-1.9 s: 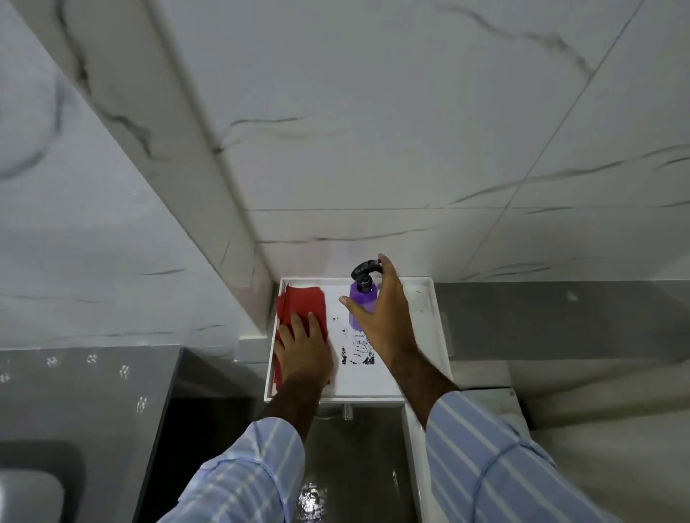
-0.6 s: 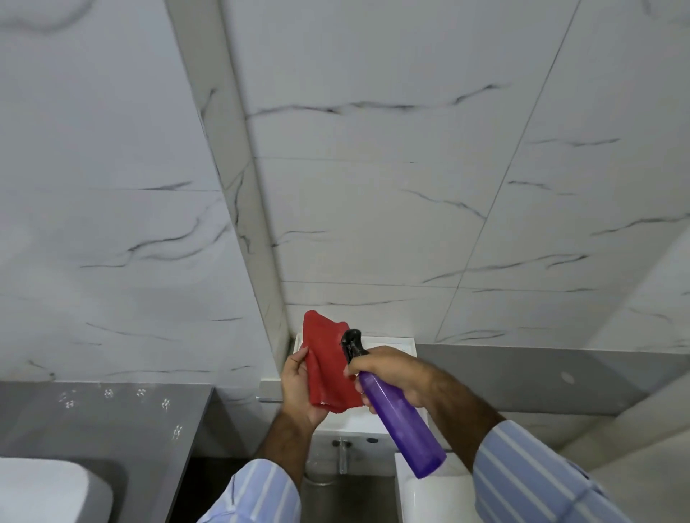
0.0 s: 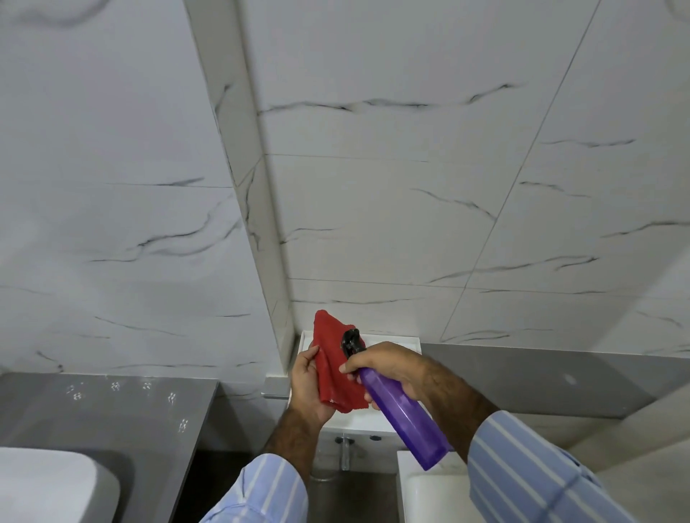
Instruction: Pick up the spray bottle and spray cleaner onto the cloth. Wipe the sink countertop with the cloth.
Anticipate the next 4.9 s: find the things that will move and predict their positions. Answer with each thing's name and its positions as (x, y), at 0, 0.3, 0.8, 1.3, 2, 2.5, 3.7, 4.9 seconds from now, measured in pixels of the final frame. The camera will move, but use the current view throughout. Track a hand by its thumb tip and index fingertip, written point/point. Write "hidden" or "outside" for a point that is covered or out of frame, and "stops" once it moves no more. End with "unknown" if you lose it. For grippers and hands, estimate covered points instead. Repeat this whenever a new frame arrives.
red cloth: (336, 363) (330, 360) (290, 408) (266, 424) (147, 437) (67, 395) (72, 434) (79, 404)
purple spray bottle: (398, 408) (390, 401) (356, 361) (351, 361) (351, 361) hidden hidden hidden
left hand: (321, 348)/(346, 345) (313, 347)/(337, 341) (275, 394)/(294, 390) (252, 404)/(271, 404) (137, 432)/(161, 422) (49, 398)/(41, 398) (91, 477)/(109, 519) (64, 485)/(99, 472)
right hand: (342, 372)/(350, 376) (339, 367)/(348, 370) (348, 343)/(352, 328) (350, 351)/(383, 337) (151, 385)/(161, 382) (89, 379)/(84, 372) (61, 451)/(45, 431) (60, 416)/(59, 391)

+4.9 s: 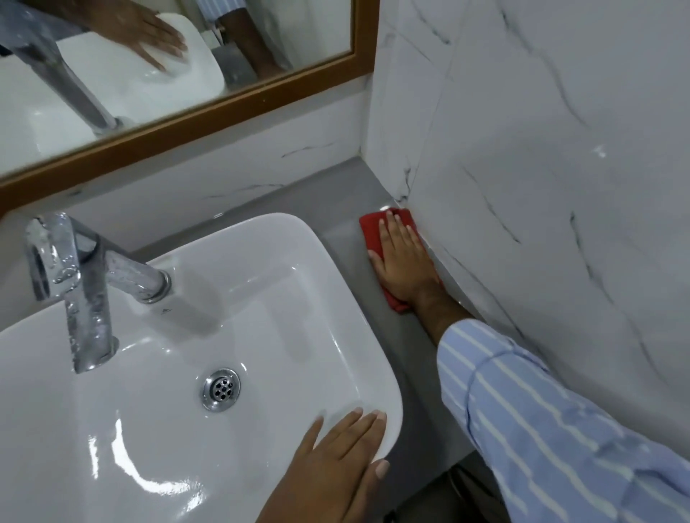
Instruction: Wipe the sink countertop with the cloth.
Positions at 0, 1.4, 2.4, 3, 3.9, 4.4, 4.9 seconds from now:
red cloth: (392, 257) (471, 380) outside outside outside outside outside
left hand: (386, 461)/(389, 404) (330, 511)/(333, 459) outside outside outside unknown
right hand: (374, 254)/(388, 224) (447, 377)/(464, 337) outside/(266, 521) outside outside outside outside

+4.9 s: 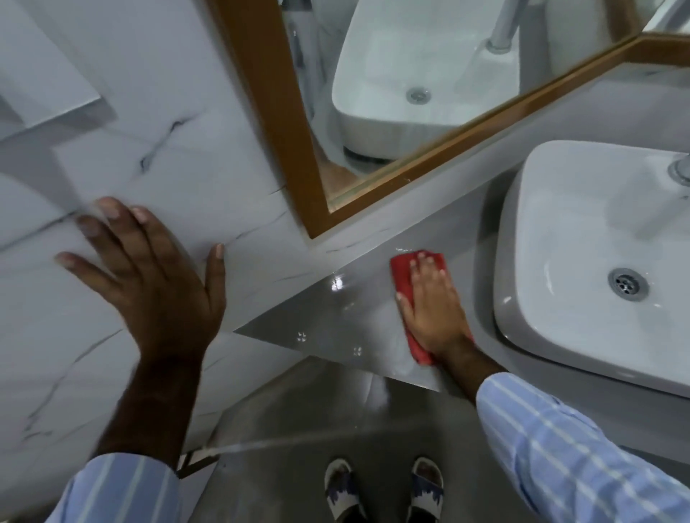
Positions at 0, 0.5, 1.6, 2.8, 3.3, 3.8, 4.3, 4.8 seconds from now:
red cloth: (426, 304) (355, 339) (302, 344) (423, 301) (420, 322) (348, 344) (394, 356) (405, 368)
left hand: (207, 245)/(123, 208) (208, 236)/(123, 211) (212, 235)/(125, 209) (210, 247)/(132, 213) (214, 245)/(128, 215) (214, 247)/(137, 215) (366, 333)/(348, 300) (371, 347)/(368, 336)
right hand: (400, 294)/(415, 263) (340, 344)/(335, 307) (284, 363)/(273, 327) (405, 283)/(439, 267) (399, 305)/(430, 283) (329, 353)/(337, 313) (405, 408)/(420, 447) (420, 395)/(425, 386)

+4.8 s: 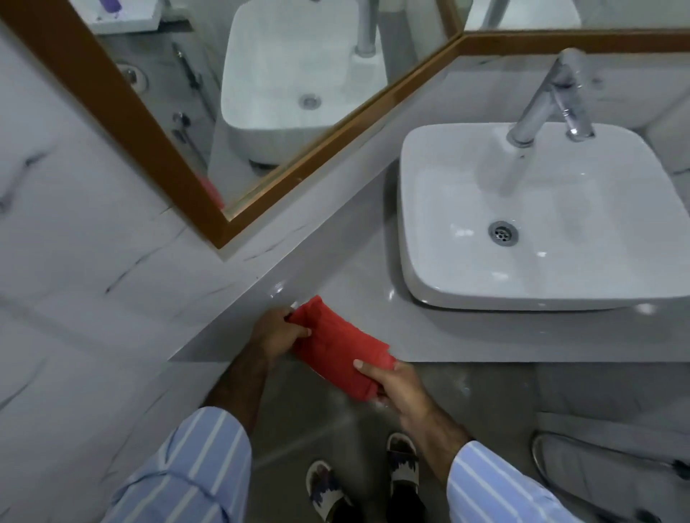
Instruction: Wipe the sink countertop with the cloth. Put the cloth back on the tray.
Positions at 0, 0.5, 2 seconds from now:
red cloth: (341, 347) (519, 328) outside
left hand: (307, 337)/(304, 328) (485, 312)/(478, 289) outside
right hand: (356, 366)/(361, 359) (560, 359)/(559, 352) outside

